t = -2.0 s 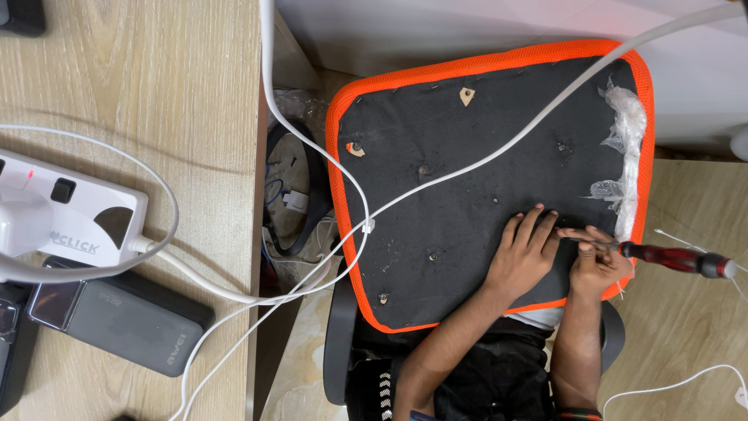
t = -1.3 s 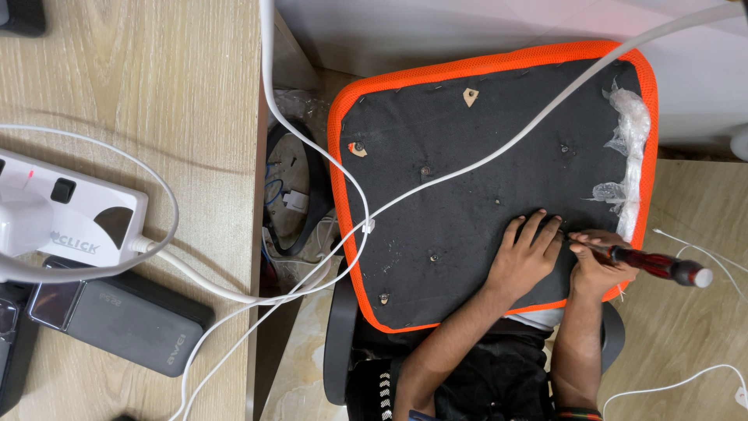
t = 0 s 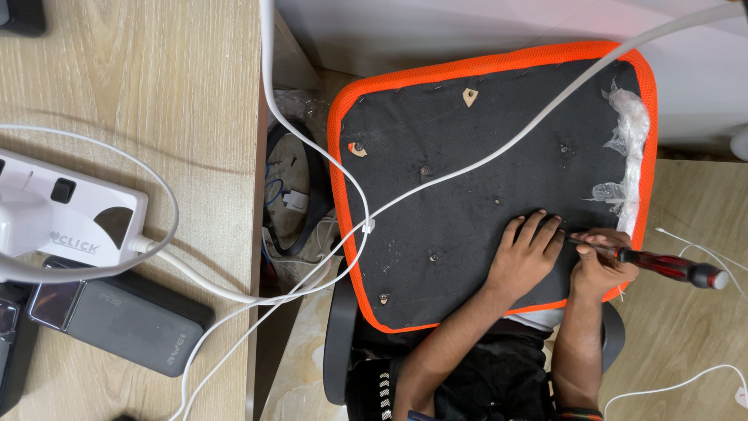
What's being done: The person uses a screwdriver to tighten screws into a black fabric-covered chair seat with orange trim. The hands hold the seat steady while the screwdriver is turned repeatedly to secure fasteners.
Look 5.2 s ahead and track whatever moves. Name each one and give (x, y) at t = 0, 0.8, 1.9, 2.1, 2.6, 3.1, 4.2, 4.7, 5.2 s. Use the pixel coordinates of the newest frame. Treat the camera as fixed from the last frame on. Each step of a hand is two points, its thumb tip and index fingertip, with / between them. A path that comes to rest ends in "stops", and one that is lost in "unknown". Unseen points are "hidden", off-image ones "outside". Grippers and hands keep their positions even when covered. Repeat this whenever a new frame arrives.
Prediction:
red and black screwdriver: (645, 260) (638, 268) (642, 249) (647, 237) (643, 257) (646, 251) (646, 259) (649, 243) (643, 234)

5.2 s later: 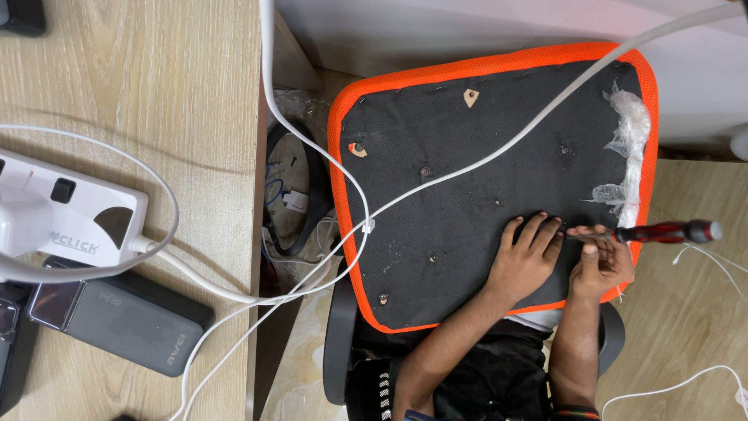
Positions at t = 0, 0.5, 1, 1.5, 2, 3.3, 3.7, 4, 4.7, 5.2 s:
red and black screwdriver: (643, 234) (637, 257) (631, 262) (623, 257) (627, 258) (663, 274) (670, 275) (678, 269) (670, 264) (689, 269)
black chair seat with orange trim: (494, 187) (494, 187) (493, 187) (495, 188) (495, 187) (547, 189) stops
left hand: (557, 246)/(554, 236) (555, 248)/(553, 235) (555, 248)/(552, 238) (556, 248)/(552, 239) (557, 247)/(552, 241) (587, 262)/(585, 253) (591, 262)/(586, 253) stops
right hand: (587, 239)/(599, 229) (576, 237)/(594, 238) (577, 238)/(589, 242) (566, 249)/(579, 239) (579, 246)/(581, 240) (611, 256)/(617, 258) (607, 252)/(619, 256) (620, 254)/(625, 255) (615, 256)/(625, 253) (628, 256)/(633, 251)

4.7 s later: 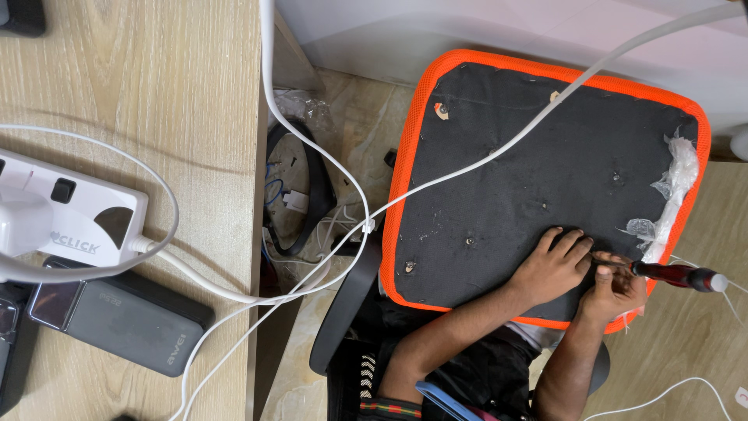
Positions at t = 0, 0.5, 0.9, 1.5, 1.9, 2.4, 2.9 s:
red and black screwdriver: (657, 271) (676, 276) (660, 285) (659, 285) (669, 280) (670, 275) (665, 273)

